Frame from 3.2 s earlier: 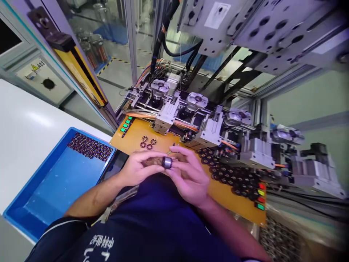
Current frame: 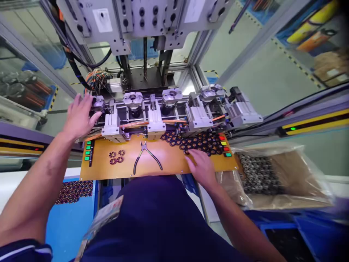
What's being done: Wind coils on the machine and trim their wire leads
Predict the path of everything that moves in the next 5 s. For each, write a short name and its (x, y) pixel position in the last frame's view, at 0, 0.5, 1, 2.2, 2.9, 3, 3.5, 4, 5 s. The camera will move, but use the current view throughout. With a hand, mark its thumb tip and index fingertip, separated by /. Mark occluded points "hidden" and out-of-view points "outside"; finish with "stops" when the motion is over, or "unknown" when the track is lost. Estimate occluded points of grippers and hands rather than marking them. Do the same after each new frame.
black unwound stator core: (187, 151) (169, 161) (136, 162) (129, 96) stops
black unwound stator core: hidden hidden hidden hidden hidden hidden (172, 143) (144, 162) (172, 89)
left hand: (101, 112)/(92, 95) (153, 175)/(155, 159) (140, 171)/(134, 153) (106, 161)/(99, 155) (101, 162)/(94, 156) (100, 162)/(92, 155) (125, 161)/(125, 154) (147, 169)/(146, 157) (122, 157)/(119, 153)
right hand: (187, 157)/(185, 152) (173, 164)/(169, 163) (141, 160)/(137, 162) (133, 98)/(133, 102) (179, 118)/(171, 105) (185, 138)/(181, 131) (172, 147)/(168, 148) (147, 168)/(143, 168) (174, 91)/(172, 94)

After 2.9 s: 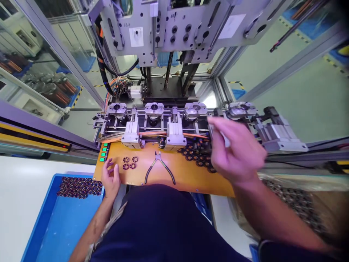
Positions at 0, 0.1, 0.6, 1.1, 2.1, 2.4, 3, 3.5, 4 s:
black unwound stator core: hidden hidden (191, 157) (164, 176) (197, 103) stops
left hand: (116, 165)/(110, 158) (116, 165)/(109, 157) (142, 170)/(142, 163) (166, 184)/(165, 171) (139, 165)/(135, 160) (139, 165)/(135, 161) (142, 170)/(139, 165) (197, 118)/(200, 104) (208, 128)/(214, 100)
right hand: (207, 136)/(201, 123) (208, 156)/(205, 148) (190, 161)/(184, 162) (166, 183)/(163, 182) (200, 104)/(196, 107) (199, 104)/(194, 106) (242, 113)/(225, 103) (250, 177)/(256, 163) (219, 170)/(213, 166)

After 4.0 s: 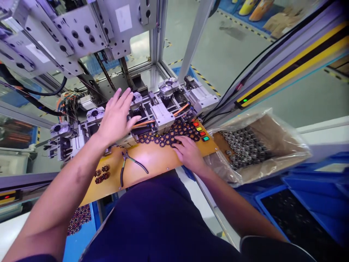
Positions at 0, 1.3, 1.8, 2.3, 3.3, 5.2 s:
black unwound stator core: (174, 143) (165, 79) (167, 82) (167, 84) (167, 84) hidden
copper-wound stator with wire leads: (98, 180) (98, 180) (98, 180) (98, 180) (98, 180) (122, 242)
left hand: (140, 119)/(134, 95) (93, 185)/(88, 178) unknown
right hand: (174, 147)/(170, 146) (168, 80)/(164, 82) (170, 81)/(166, 84) (180, 87)/(166, 88) (213, 128)/(211, 129) unknown

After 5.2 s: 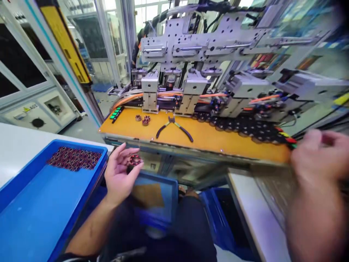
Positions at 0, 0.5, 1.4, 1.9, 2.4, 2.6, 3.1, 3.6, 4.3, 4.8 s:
copper-wound stator with wire leads: (135, 160) outside (178, 236) (181, 230) (180, 233) (180, 239) (187, 257) (185, 252) outside outside
left hand: (141, 163)/(125, 143) outside (179, 243)/(170, 209) (183, 241)/(173, 203) (183, 250)/(183, 224) (182, 252)/(182, 228) outside/(190, 245) outside/(187, 239) outside/(191, 249) outside/(199, 255)

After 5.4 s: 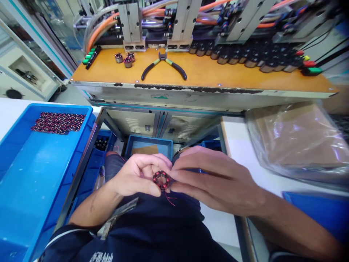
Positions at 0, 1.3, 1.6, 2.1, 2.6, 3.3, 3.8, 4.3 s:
copper-wound stator with wire leads: (162, 180) (165, 164) (166, 175) (165, 172) (156, 165) (154, 160) (161, 173) (155, 162)
left hand: (162, 201)/(169, 174) (162, 191)/(153, 174) (156, 170)/(168, 164) (155, 193)/(144, 175) (149, 183)/(155, 165) (151, 171)/(155, 160) (149, 162)/(167, 166) (159, 173)/(144, 165)
right hand: (172, 186)/(171, 180) (178, 163)/(175, 168) (176, 175)/(174, 181) (177, 168)/(176, 171) (166, 170)/(168, 171) (168, 166)/(167, 168) (171, 166)/(169, 172) (171, 161)/(169, 167)

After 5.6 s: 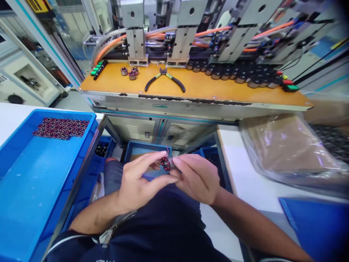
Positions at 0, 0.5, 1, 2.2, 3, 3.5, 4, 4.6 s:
copper-wound stator with wire leads: (166, 163) (160, 162) (158, 163) (126, 157) (135, 153) (139, 156) stops
wire cutters with black and green handles: (163, 74) (163, 74) (163, 74) (165, 81) (166, 179) (158, 173) stops
left hand: (176, 181)/(172, 154) (163, 174)/(166, 158) (159, 173)/(165, 163) (128, 165)/(128, 156) (137, 160)/(137, 153) (141, 164)/(142, 156) stops
right hand: (173, 168)/(169, 165) (177, 170)/(171, 169) (184, 169)/(179, 163) (162, 99)/(166, 87) (166, 203)/(159, 180) (166, 198)/(153, 168) (166, 195)/(154, 167) (166, 192)/(153, 169)

